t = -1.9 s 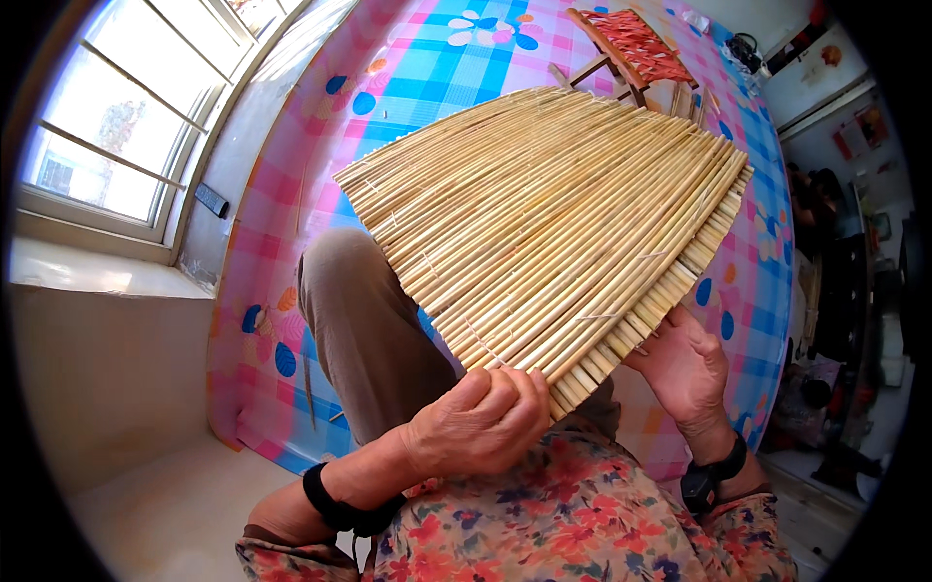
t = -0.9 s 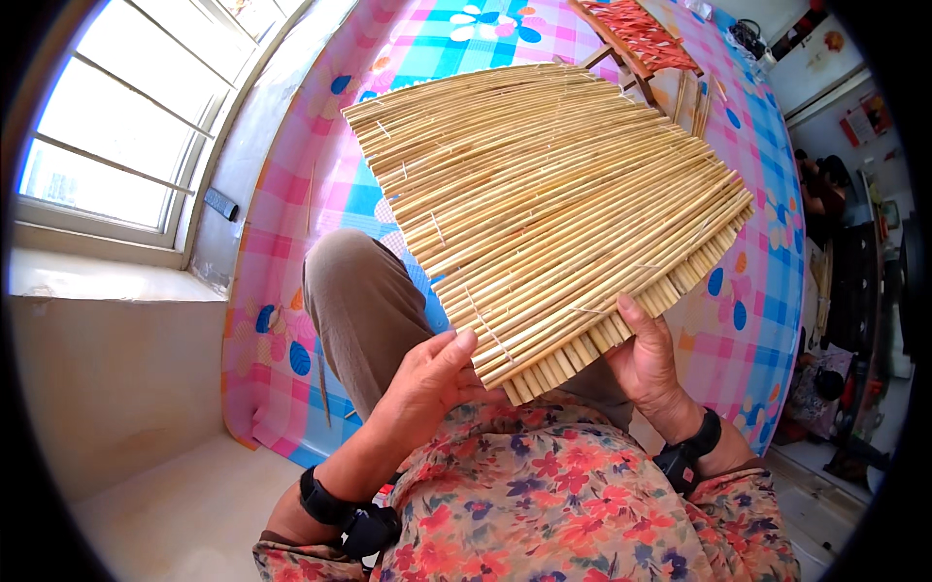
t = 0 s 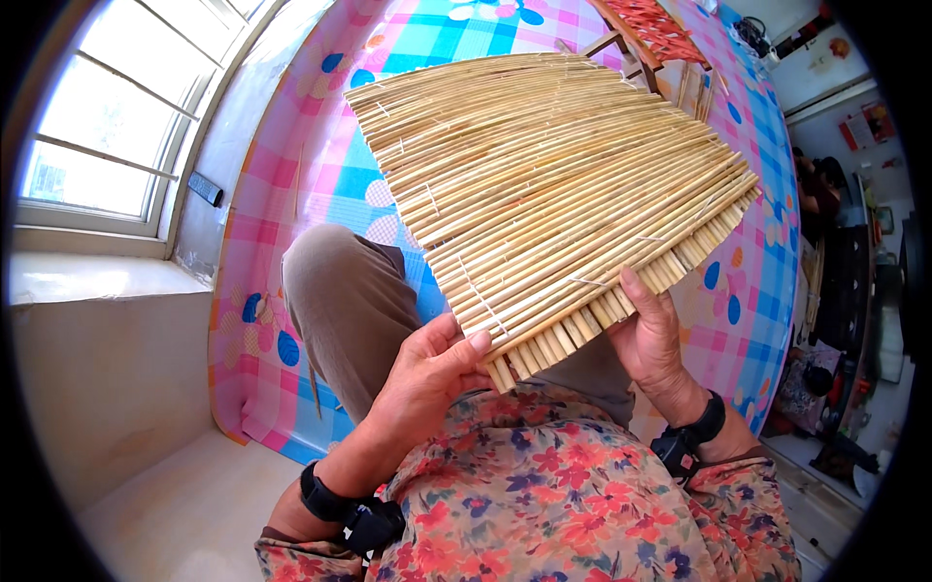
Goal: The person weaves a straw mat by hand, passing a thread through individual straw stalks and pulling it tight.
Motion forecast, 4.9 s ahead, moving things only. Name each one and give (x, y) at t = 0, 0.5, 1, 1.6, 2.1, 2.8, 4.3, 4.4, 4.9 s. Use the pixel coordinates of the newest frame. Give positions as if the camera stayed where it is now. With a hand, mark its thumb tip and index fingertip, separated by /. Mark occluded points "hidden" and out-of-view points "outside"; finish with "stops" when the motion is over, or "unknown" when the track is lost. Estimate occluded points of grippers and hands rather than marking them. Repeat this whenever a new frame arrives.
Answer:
woven straw mat: (545, 192) (539, 196) (549, 203) (547, 205) (548, 212) (554, 221) (581, 169) (584, 153) (575, 59)
thin white thread: hidden hidden hidden hidden hidden hidden hidden (642, 273) (489, 184)
left hand: (483, 332)/(497, 317) (492, 329)/(502, 317) (503, 330)/(515, 327) (500, 329)/(520, 327) (506, 341)/(525, 347) (501, 371)/(492, 332) (533, 277)/(537, 253) (524, 267)/(535, 249) (465, 186)/(442, 154)
right hand: (628, 271)/(623, 237) (628, 257)/(614, 228) (625, 260)/(618, 233) (598, 349)/(584, 347) (556, 360)/(547, 333) (559, 352)/(559, 319) (550, 286)/(559, 242) (546, 283)/(545, 245) (483, 197)/(474, 184)

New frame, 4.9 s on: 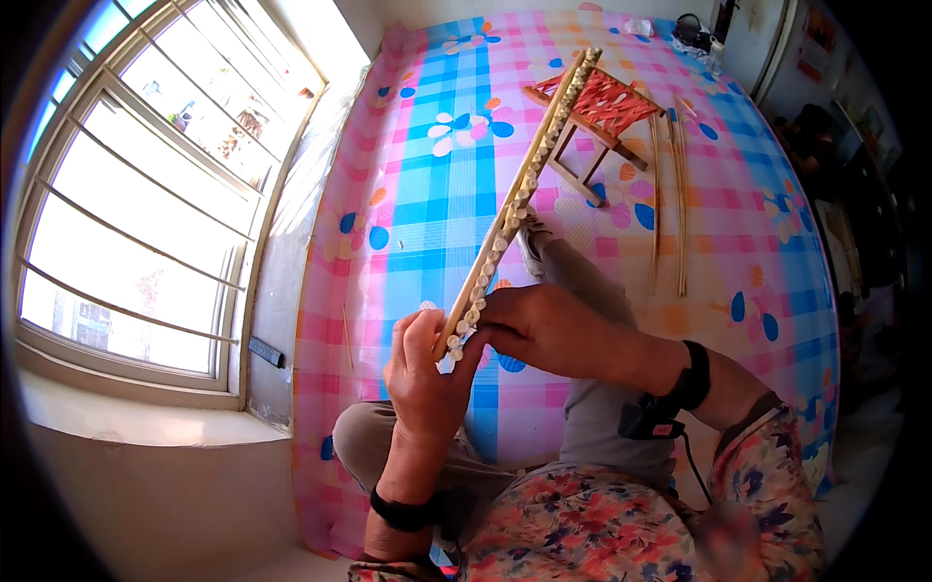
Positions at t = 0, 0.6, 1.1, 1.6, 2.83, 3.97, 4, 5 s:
woven straw mat: (521, 196) (492, 185) (478, 195) (459, 216) (417, 228) (412, 235) (410, 236) (402, 249)
thin white thread: (488, 326) (438, 328) (542, 366) (422, 287) hidden (376, 331) (375, 332) (365, 343)
left hand: (471, 332)/(443, 316) (427, 317)/(409, 309) (411, 312)/(396, 306) (389, 307)/(377, 306) (393, 311)/(371, 300) (361, 348)/(350, 333) (360, 348)/(350, 333) (351, 361)/(339, 347)
right hand: (485, 339)/(478, 328) (442, 347)/(438, 338) (550, 386)/(561, 386) (441, 289)/(444, 285) (356, 299)/(361, 290) (416, 352)/(399, 334) (416, 352)/(398, 335) (403, 354)/(386, 344)

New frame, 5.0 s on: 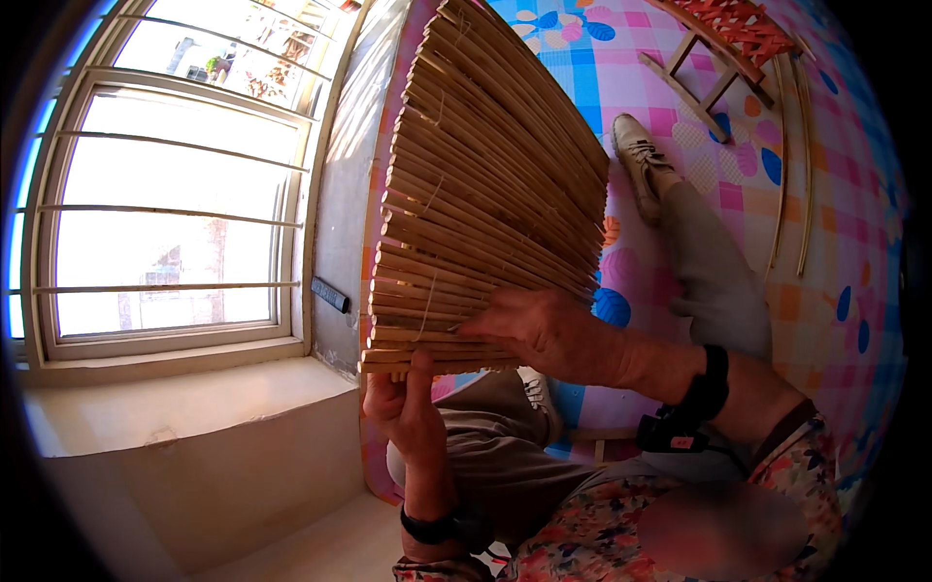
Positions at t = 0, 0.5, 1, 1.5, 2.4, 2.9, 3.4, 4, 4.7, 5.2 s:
woven straw mat: (488, 196) (491, 200) (495, 201) (503, 195) (639, 276) (645, 288) (650, 289) (639, 295) (646, 286) (628, 278)
thin white thread: (437, 332) (440, 334) (441, 334) (453, 337) (752, 388) (565, 420) (576, 418) (589, 414) hidden hidden
left hand: (420, 353)/(403, 333) (423, 357)/(405, 336) (424, 359)/(407, 336) (436, 362)/(422, 344) (573, 439)/(570, 424) (579, 444)/(579, 427) (589, 445)/(590, 428) (597, 436)/(605, 421) (587, 425)/(589, 413) (585, 419)/(582, 406)
right hand: (488, 347)/(466, 332) (491, 350)/(465, 335) (495, 345)/(466, 334) (507, 350)/(489, 346) (660, 427)/(649, 420) (682, 444)/(670, 438) (691, 450)/(679, 444) (703, 462)/(690, 454) (683, 445)/(669, 437) (659, 416)/(643, 407)

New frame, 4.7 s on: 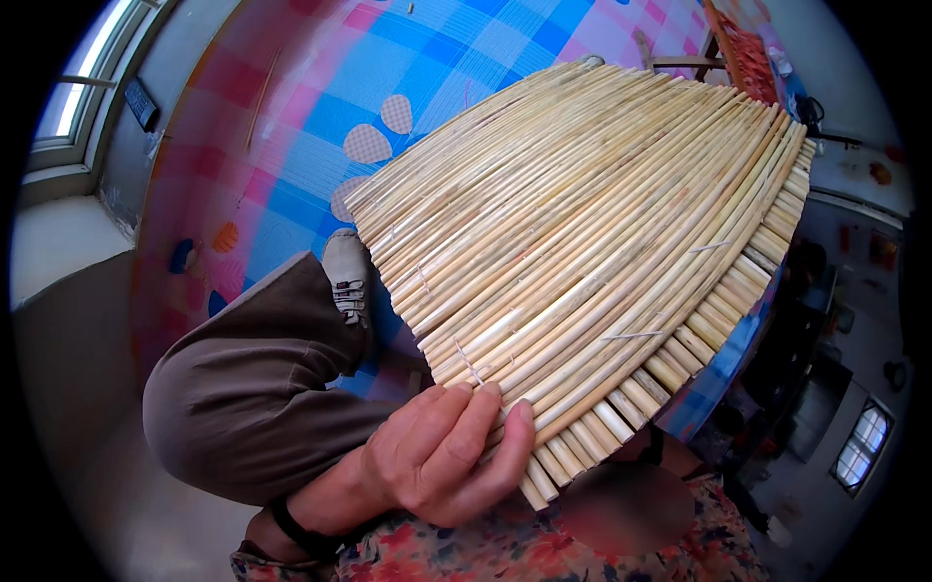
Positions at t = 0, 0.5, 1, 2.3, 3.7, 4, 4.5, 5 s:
woven straw mat: (585, 250) (581, 235) (572, 226) (435, 50) (613, 252) (608, 266) (602, 277) (595, 261)
thin white thread: hidden hidden (550, 334) (304, 238) (638, 393) hidden hidden hidden
left hand: (508, 417)/(521, 407) (484, 396)/(500, 388) (453, 353)/(454, 337) (258, 257)/(259, 252) (496, 422)/(514, 412) (518, 443)/(528, 425) (530, 447)/(539, 439) (519, 438)/(529, 431)
right hand: (548, 422)/(533, 410) (527, 385)/(512, 370) (531, 368)/(519, 354) (371, 272)/(343, 246) (540, 417)/(526, 403) (567, 444)/(549, 434) (562, 454)/(557, 447) (550, 430)/(556, 426)

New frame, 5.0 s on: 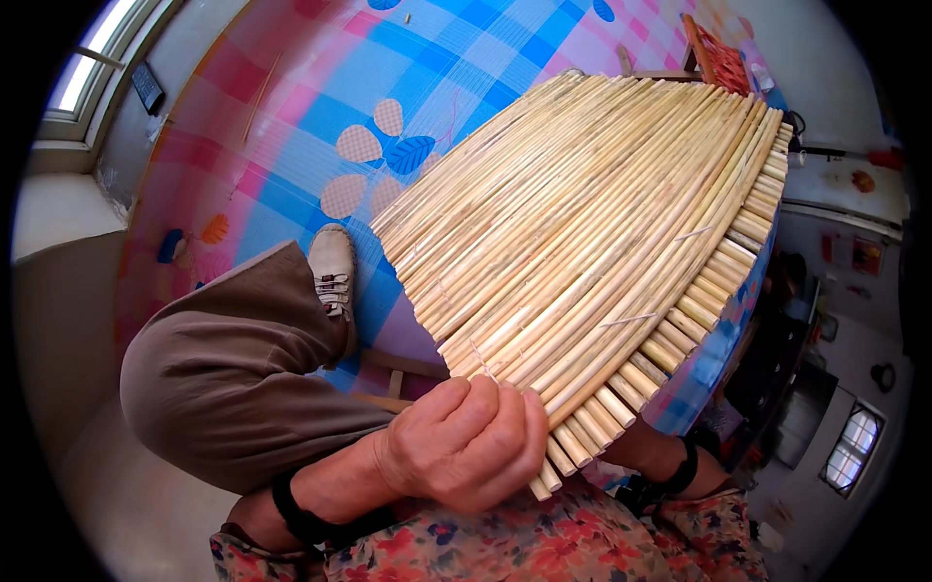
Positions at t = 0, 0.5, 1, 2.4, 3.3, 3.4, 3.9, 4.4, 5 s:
woven straw mat: (585, 247) (584, 242) (580, 237) (564, 243) (569, 239) (576, 242) (592, 227) (583, 227) (573, 231)
left hand: (517, 416)/(530, 404) (512, 409)/(523, 388) (502, 400)/(519, 388) (526, 408)/(547, 401) (519, 410)/(535, 389) (519, 412)/(532, 390) (495, 391)/(525, 374) (494, 390)/(516, 375) (480, 393)/(502, 373)
right hand: (548, 442)/(553, 438) (536, 424)/(545, 423) (524, 417)/(527, 412) (539, 404)/(515, 379) (540, 398)/(521, 364) (544, 403)/(531, 364) (538, 397)/(523, 366) (542, 406)/(521, 376) (519, 393)/(517, 360)

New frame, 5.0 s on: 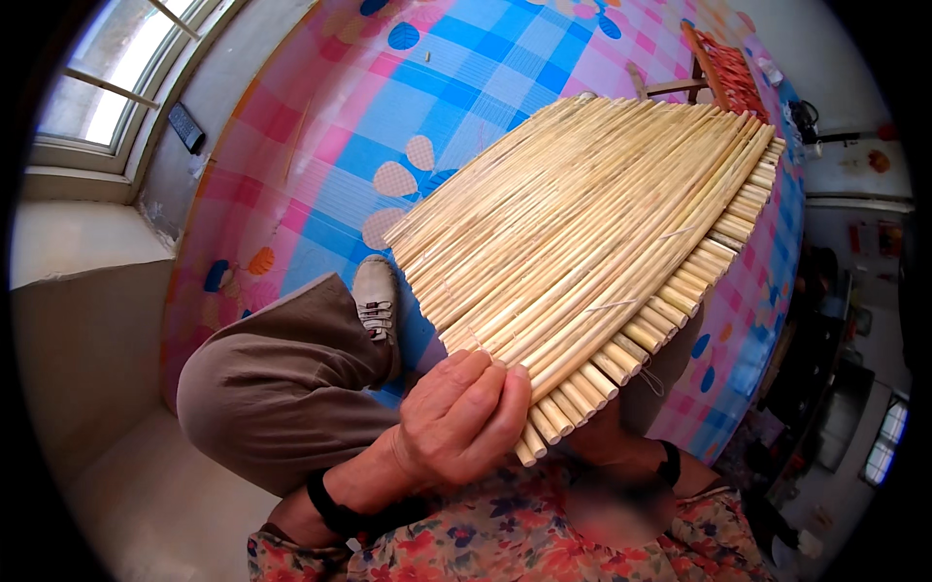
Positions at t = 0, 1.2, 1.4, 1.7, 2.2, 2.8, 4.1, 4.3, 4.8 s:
woven straw mat: (585, 244) (588, 245) (589, 246) (589, 247) (594, 247) (599, 246) (560, 212) (562, 140) (558, 81)
left hand: (505, 392)/(522, 370) (493, 388)/(503, 374) (495, 391)/(508, 376) (498, 392)/(507, 377) (507, 395)/(517, 380) (512, 396)/(524, 378) (446, 409)/(434, 360) (411, 373)/(455, 371) (444, 398)/(470, 328)
right hand: (548, 401)/(545, 370) (547, 411)/(547, 410) (542, 410)/(531, 393) (543, 397)/(538, 368) (536, 413)/(528, 383) (546, 412)/(532, 393) (643, 305)/(624, 266) (636, 323)/(617, 262) unknown

